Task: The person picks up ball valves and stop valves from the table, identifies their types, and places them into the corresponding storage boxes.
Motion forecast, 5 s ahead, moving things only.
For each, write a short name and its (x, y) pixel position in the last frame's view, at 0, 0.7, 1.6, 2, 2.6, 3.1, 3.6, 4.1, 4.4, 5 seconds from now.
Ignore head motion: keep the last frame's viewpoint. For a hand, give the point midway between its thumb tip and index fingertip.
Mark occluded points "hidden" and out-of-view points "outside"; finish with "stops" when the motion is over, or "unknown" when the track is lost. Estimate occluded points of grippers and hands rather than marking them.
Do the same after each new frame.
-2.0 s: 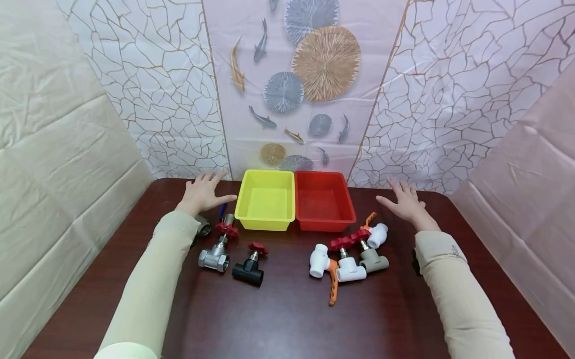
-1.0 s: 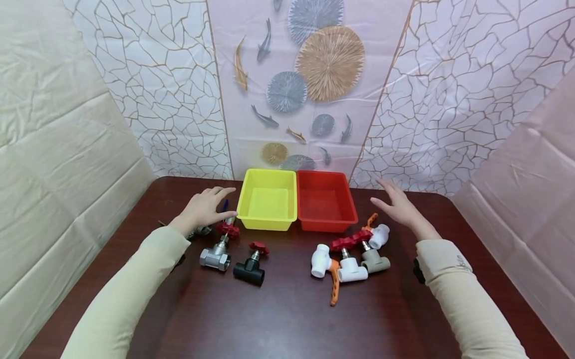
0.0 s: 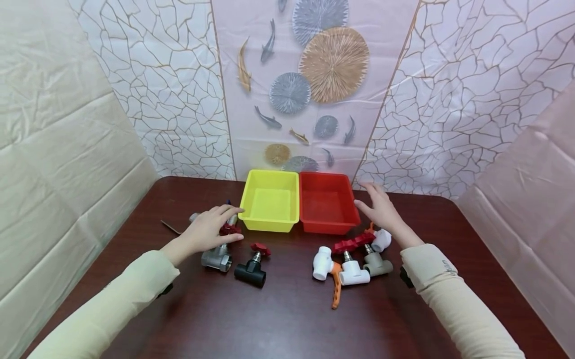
left hand: (250, 223) (243, 243) (235, 258) (233, 262) (236, 267) (239, 268) (235, 266) (234, 259) (234, 258) (234, 253)
right hand: (362, 191) (336, 193) (306, 203) (299, 212) stops

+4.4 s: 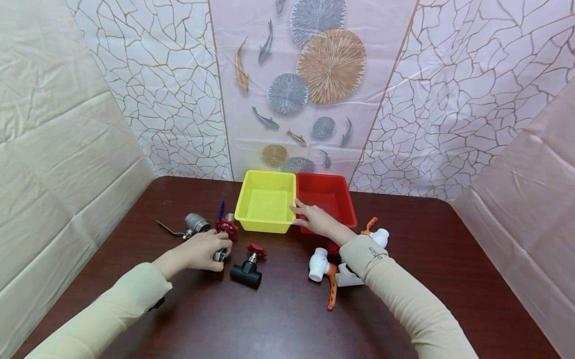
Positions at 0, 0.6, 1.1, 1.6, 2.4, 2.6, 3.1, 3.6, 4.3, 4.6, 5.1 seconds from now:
silver metal stop valve with red handwheel: (219, 245) (216, 241) (216, 229) (220, 220) (243, 197) (249, 192) (256, 185) (263, 176) (265, 180) (268, 185) (261, 189)
left hand: (230, 259) (230, 254) (230, 243) (235, 234) (254, 213) (260, 208) (267, 198) (275, 189) (277, 192) (281, 197) (276, 200)

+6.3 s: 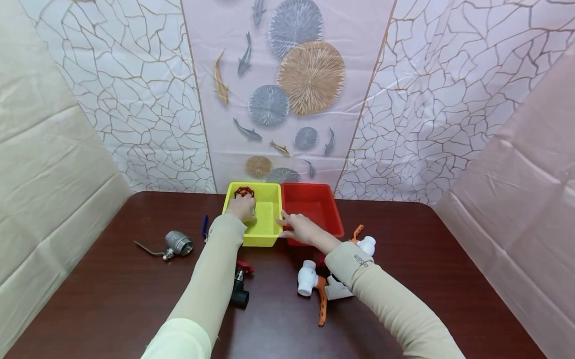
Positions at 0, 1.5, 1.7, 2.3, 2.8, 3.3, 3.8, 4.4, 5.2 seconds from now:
left hand: (262, 215) (263, 221) (263, 220) (259, 214) (259, 216) (252, 211) (252, 212) (239, 207) (227, 210)

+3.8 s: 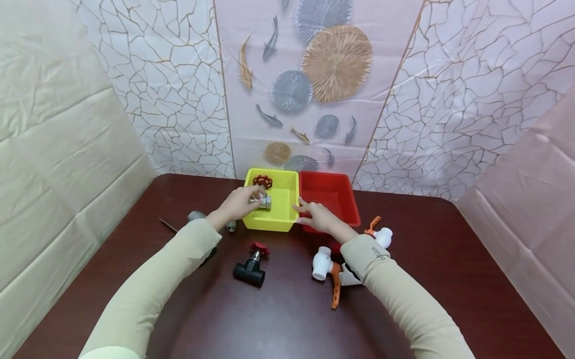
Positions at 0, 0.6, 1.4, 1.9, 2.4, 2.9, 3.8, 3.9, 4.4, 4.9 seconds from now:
left hand: (270, 199) (259, 194) (247, 196) stops
right hand: (299, 213) (300, 212) (301, 212) (298, 214) (282, 224) (261, 245) (247, 267) (248, 268) stops

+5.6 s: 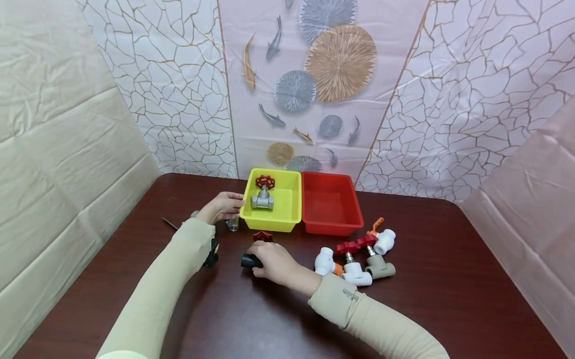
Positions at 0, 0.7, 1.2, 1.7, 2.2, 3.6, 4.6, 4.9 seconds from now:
black stop valve with red handwheel: (257, 256) (260, 239) (265, 222) (274, 210) (277, 194) (284, 187) stops
right hand: (256, 261) (260, 244) (265, 228) (272, 215) (277, 200) (284, 192) (282, 195) (281, 196)

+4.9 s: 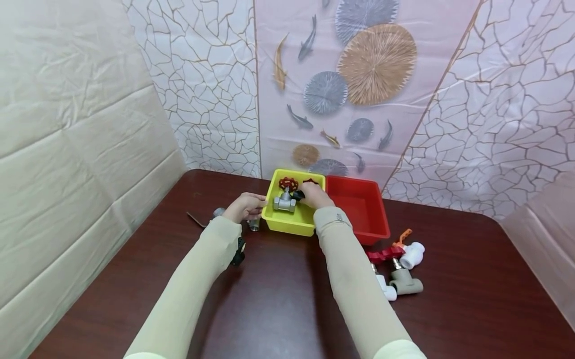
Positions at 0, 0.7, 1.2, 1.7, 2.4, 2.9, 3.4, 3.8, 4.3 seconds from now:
right hand: (304, 199) (304, 202) (304, 202) (304, 197) (304, 200) (305, 199) (314, 198) (324, 200) (343, 204)

